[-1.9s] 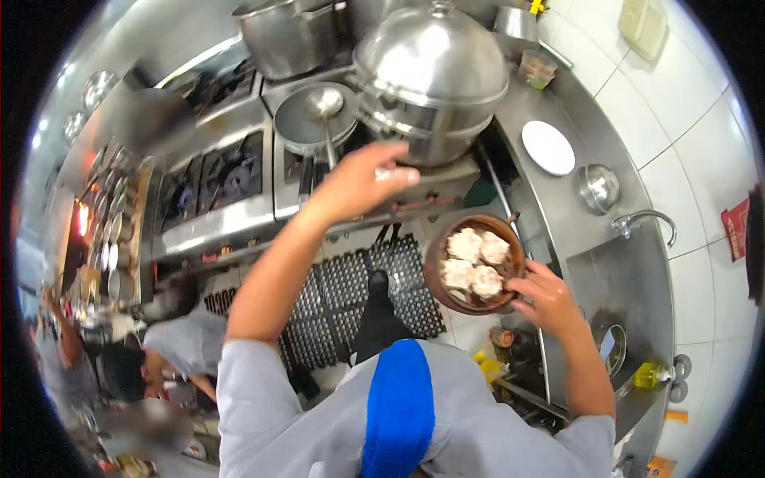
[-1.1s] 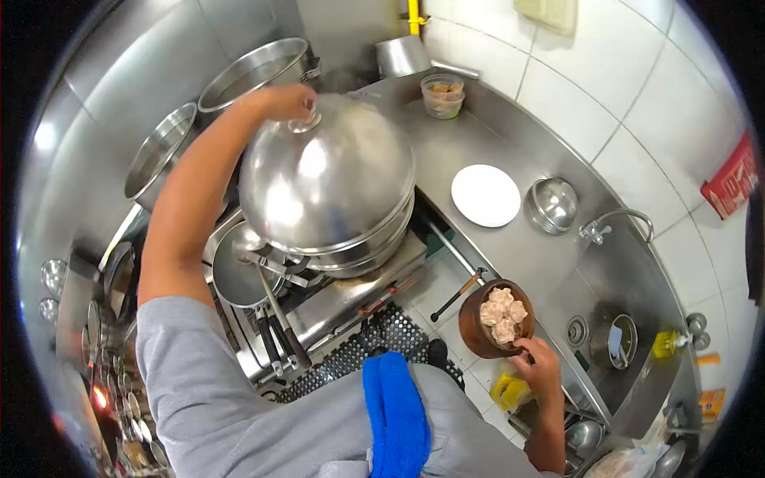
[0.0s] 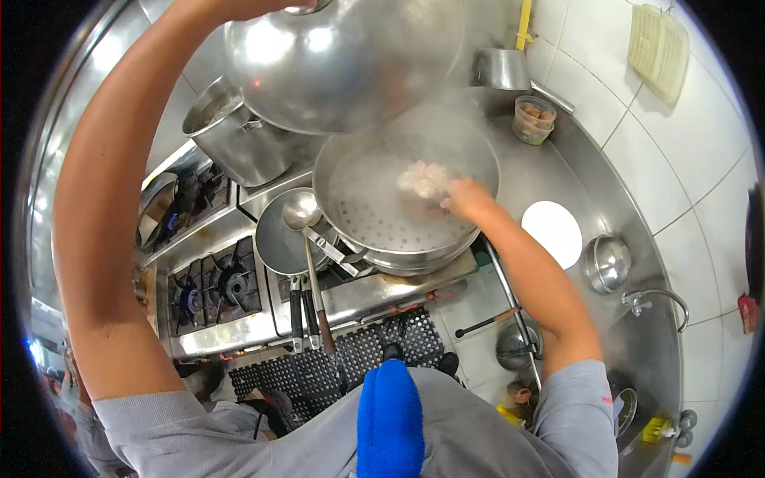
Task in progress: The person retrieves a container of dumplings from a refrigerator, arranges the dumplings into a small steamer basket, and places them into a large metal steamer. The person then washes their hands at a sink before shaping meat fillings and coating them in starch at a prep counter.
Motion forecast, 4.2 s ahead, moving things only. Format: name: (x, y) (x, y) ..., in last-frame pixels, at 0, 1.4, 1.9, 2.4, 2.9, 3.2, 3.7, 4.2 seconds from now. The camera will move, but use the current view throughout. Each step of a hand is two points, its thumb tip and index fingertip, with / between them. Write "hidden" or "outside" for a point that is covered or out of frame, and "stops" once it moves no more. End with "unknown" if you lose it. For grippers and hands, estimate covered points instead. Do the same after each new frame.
domed steel steamer lid: (344, 57) (363, 145) (376, 159) (421, 169) (425, 176) (425, 176) (430, 173) (421, 173)
left hand: outside (342, 77)/(346, 47) (352, 96)/(357, 71) (382, 101)/(400, 78) (407, 106)/(412, 91) (405, 107)/(410, 95) stops
right hand: (446, 203)/(447, 195) (427, 294)/(414, 300) (428, 297)/(412, 300) (481, 330)/(467, 330) (511, 397)/(494, 399) (514, 387)/(498, 389) (523, 383)/(507, 386) (523, 381)/(507, 381)

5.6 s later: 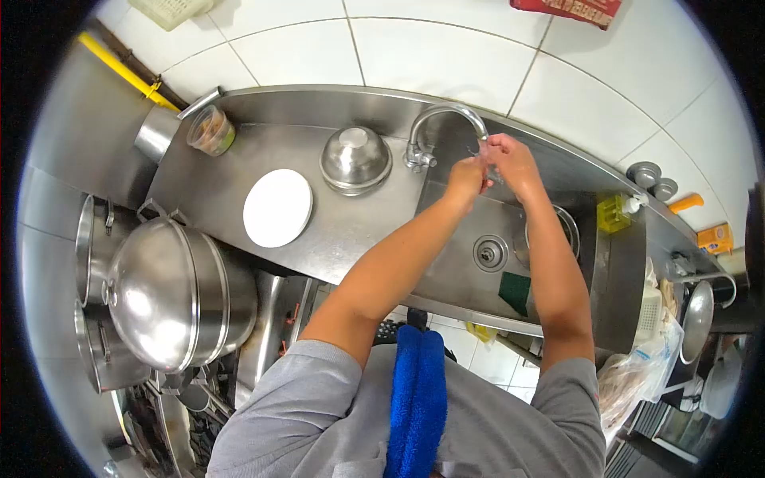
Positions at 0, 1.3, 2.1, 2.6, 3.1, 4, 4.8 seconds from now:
steel mixing bowl: (355, 160) (356, 151) (353, 125) (540, 292) (651, 450) outside outside
left hand: (485, 160)/(488, 167) (342, 153)/(346, 162) (378, 171)/(379, 176) unknown
right hand: (483, 150)/(482, 148) (518, 298)/(511, 293) (461, 432)/(458, 429) unknown

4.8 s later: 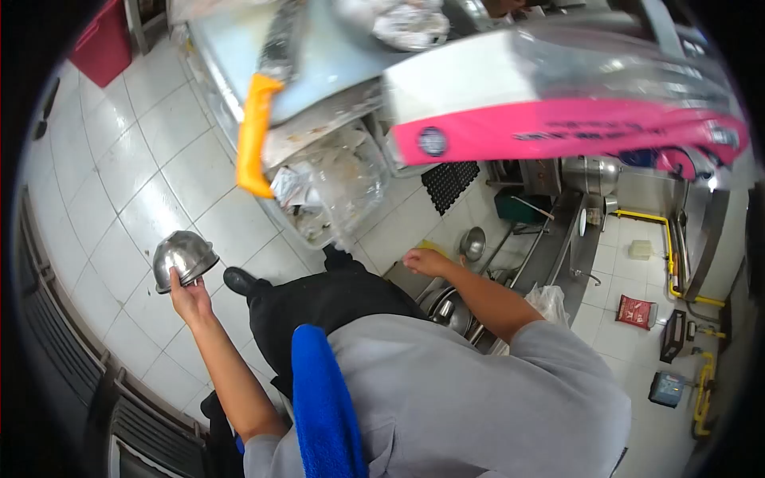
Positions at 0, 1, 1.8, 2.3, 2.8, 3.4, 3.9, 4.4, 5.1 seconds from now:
steel mixing bowl: (183, 259) (47, 155) hidden hidden hidden hidden hidden hidden hidden
left hand: (169, 271)/(171, 264) (44, 206)/(42, 196) unknown
right hand: (405, 262)/(404, 263) (112, 284)/(108, 262) unknown

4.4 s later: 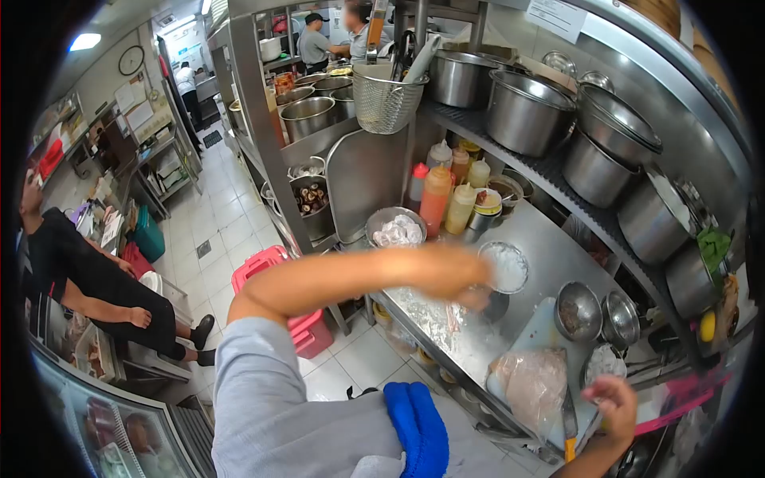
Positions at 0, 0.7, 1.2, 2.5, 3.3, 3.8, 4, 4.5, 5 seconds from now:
left hand: (474, 308)/(488, 288) (374, 375)/(374, 368) (421, 387)/(423, 381) (517, 400)/(525, 394) (546, 375)/(545, 370) (503, 347)/(509, 341) (465, 313)/(473, 312) (468, 312)/(473, 311) (463, 295)/(464, 292)
right hand: (601, 405)/(598, 383) (469, 450)/(455, 456) (536, 433)/(543, 430) (570, 413)/(570, 410) (543, 399)/(545, 394) (573, 394)/(571, 387) (571, 371)/(573, 364) (553, 337)/(556, 332) (550, 331)/(551, 322)

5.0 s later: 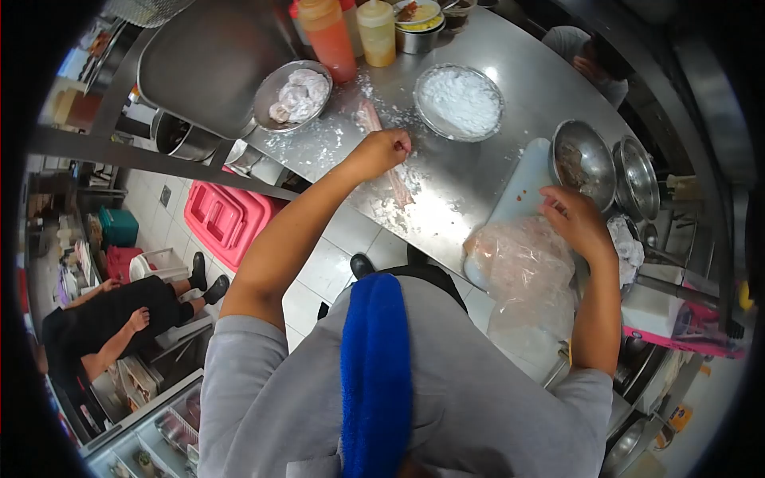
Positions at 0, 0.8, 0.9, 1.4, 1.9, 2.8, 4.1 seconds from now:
raw shrimp piece: hidden hidden hidden hidden (591, 173) (456, 122) (462, 105)
left hand: (404, 156)/(405, 151) (387, 160)/(390, 155) (386, 155)/(393, 147) (388, 177)/(392, 171) (373, 201)/(377, 196) (329, 232)/(331, 226) (352, 224)/(354, 220)
right hand: (544, 211)/(545, 194) (582, 194)/(583, 179) (615, 179)/(614, 171) (571, 181)/(576, 174) (595, 183)/(600, 175) (467, 131)/(458, 117) (474, 112)/(470, 101)

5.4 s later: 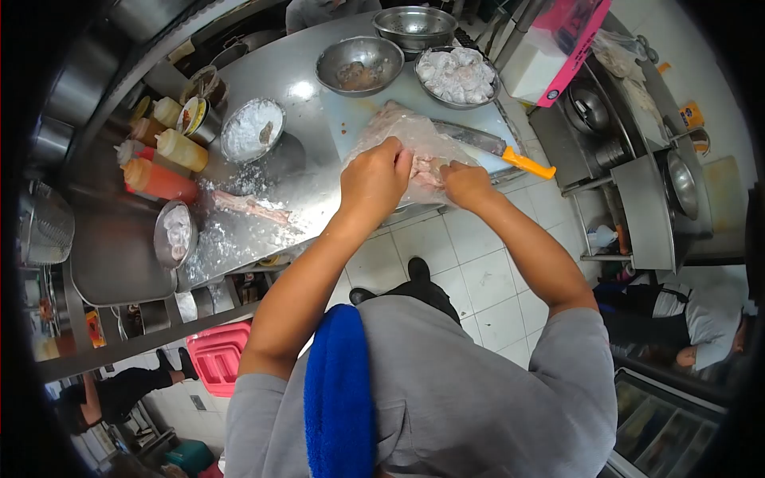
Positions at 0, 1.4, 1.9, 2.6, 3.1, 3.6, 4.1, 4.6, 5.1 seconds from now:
clear plastic bag of raw meat: (409, 149) (459, 157) (418, 153) (413, 142) (417, 141) (418, 143) (425, 147) (405, 157) (405, 157)
strip of raw fatty meat: hidden (466, 117) (461, 136) (458, 147) (451, 139) (452, 135) hidden hidden hidden
short strip of raw fatty meat: hidden hidden hidden hidden hidden hidden (464, 169) (493, 135) (359, 182)
left hand: (408, 152)/(395, 161) (446, 127)/(441, 124) (464, 139)/(461, 134) (459, 148)/(453, 134) (450, 140)/(445, 132) (453, 137)/(450, 123) (439, 149)/(436, 141) (489, 159)/(491, 158) (339, 208)/(343, 206)
right hand: (447, 183)/(450, 177) (493, 118)/(482, 117) (411, 183)/(411, 169) (447, 183)/(443, 174) (443, 194)/(439, 184) (426, 169)/(418, 145) (475, 165)/(473, 169) (494, 113)/(493, 112) (385, 166)/(371, 159)

